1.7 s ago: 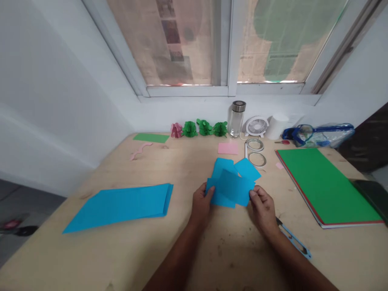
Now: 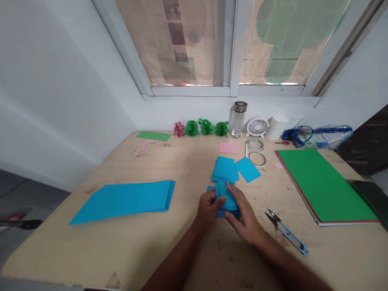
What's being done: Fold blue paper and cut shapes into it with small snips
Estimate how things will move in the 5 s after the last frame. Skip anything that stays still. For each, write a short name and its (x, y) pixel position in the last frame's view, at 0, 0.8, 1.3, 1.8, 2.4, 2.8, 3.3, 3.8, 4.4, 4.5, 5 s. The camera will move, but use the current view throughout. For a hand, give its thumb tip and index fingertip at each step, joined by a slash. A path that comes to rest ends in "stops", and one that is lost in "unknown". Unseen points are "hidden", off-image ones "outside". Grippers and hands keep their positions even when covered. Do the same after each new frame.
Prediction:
creased blue paper strip: (227, 197) (255, 186) (253, 182) (252, 187) (254, 181) stops
left hand: (226, 196)/(223, 204) (225, 191)/(220, 195) (219, 187)/(213, 195) (218, 193)/(221, 186) (214, 200)/(214, 192) (214, 200)/(214, 194) (212, 198)/(212, 198) (210, 196)/(208, 191) (216, 188)/(212, 185) (216, 188)/(213, 184) (222, 188)/(218, 180)
right hand: (225, 215)/(228, 188) (262, 179)/(264, 188) (264, 178)/(260, 181) (260, 182)/(262, 169) (247, 193)/(244, 185) (247, 193)/(245, 185) (245, 191)/(243, 185) (234, 200)/(229, 190) (236, 197)/(231, 185) (237, 196)/(232, 184) (235, 201)/(229, 188)

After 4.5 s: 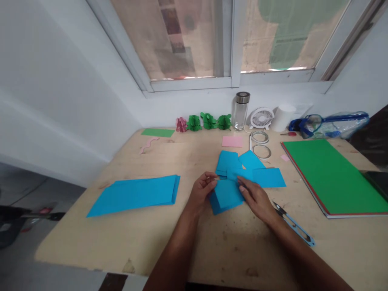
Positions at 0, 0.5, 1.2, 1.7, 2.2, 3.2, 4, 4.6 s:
creased blue paper strip: (227, 196) (230, 195) (230, 198) (233, 194) (241, 189) (262, 180) (256, 193) (269, 188)
left hand: (218, 182)/(215, 178) (224, 182)/(220, 174) (229, 192)/(226, 173) (231, 191)/(229, 177) (234, 192)/(229, 178) (227, 172)/(230, 166) (218, 189)/(220, 184) (223, 178)/(219, 178)
right hand: (240, 189)/(235, 178) (238, 194)/(232, 182) (234, 197)/(231, 181) (235, 195)/(232, 180) (234, 200)/(237, 173) (271, 175)/(274, 163) (249, 185)/(245, 174) (248, 186)/(245, 179)

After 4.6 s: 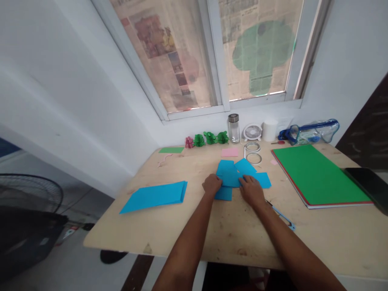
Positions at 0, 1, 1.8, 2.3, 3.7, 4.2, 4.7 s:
creased blue paper strip: (224, 193) (203, 200) (227, 178) (227, 173) (252, 165) (262, 174) (257, 174)
left hand: (221, 181)/(218, 182) (199, 205)/(196, 210) (216, 180)/(217, 181) (223, 186)/(225, 183) (231, 164)/(226, 168) (245, 167)/(242, 166) (241, 166)/(238, 165)
right hand: (241, 186)/(239, 181) (232, 185)/(230, 178) (236, 176)/(239, 186) (229, 186)/(229, 184) (277, 163)/(277, 170) (286, 173)/(285, 176) (270, 177)/(268, 170)

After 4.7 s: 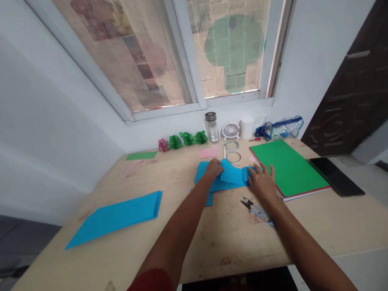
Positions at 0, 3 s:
creased blue paper strip: (238, 174) (232, 190)
right hand: (250, 175)/(248, 168) (369, 283)/(354, 253)

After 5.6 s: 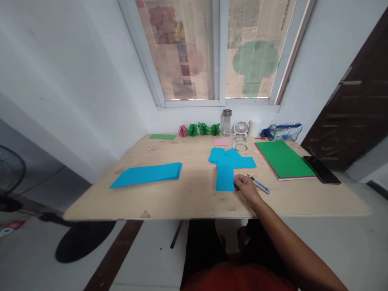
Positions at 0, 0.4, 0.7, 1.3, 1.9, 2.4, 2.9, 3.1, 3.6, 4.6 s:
creased blue paper strip: (226, 178) (229, 180) (231, 179) (234, 180) (234, 182) (239, 186) (235, 174) (236, 163) (229, 159) (232, 161)
right hand: (234, 180)/(233, 185) (237, 184)/(237, 186) (237, 181)/(239, 185) (240, 181)/(242, 186) (240, 184)/(243, 190) (242, 181)/(245, 186) (246, 174)/(250, 179) (247, 162)/(249, 165) (232, 161)/(231, 157) (237, 161)/(235, 159)

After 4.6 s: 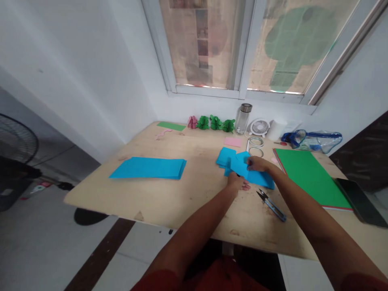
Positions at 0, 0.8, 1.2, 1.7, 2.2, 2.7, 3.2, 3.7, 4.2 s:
creased blue paper strip: (244, 170) (234, 184) (233, 184) (234, 183) (235, 183) (235, 183) (235, 183) (235, 185) (237, 190)
left hand: (247, 174)/(248, 178) (217, 185)/(214, 170) (215, 187)/(216, 177) (215, 186)/(216, 176) (215, 188)/(214, 179) (216, 190)/(214, 178) (215, 191)/(214, 179) (213, 192)/(213, 178) (214, 195)/(214, 177)
right hand: (250, 170)/(247, 167) (237, 180)/(234, 179) (240, 180)/(236, 180) (244, 183)/(238, 177) (251, 194)/(257, 180) (252, 193)/(262, 180) (251, 194)/(260, 181) (252, 194)/(258, 182) (258, 195)/(263, 176)

